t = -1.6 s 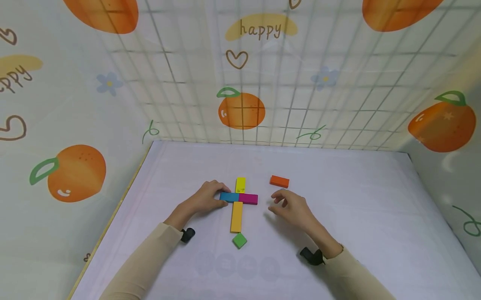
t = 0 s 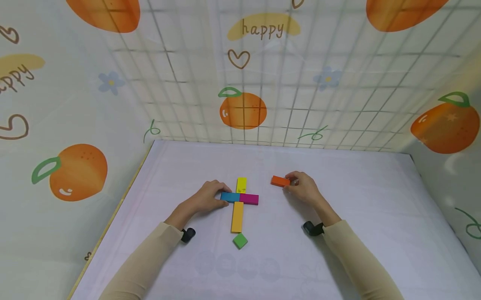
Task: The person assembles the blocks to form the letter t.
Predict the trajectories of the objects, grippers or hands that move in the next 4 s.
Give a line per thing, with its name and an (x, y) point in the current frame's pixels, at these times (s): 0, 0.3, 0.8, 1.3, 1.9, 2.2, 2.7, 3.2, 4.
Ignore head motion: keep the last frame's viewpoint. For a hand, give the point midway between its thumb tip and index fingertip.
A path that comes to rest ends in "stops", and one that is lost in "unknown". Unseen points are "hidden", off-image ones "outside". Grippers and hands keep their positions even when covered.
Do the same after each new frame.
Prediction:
orange rectangular block: (280, 182) (280, 182) (281, 183) (279, 190) (275, 208) (272, 219) (265, 231) (260, 243) (257, 247)
right hand: (284, 182) (284, 183) (285, 184) (283, 191) (279, 210) (275, 221) (269, 233) (264, 244) (261, 249)

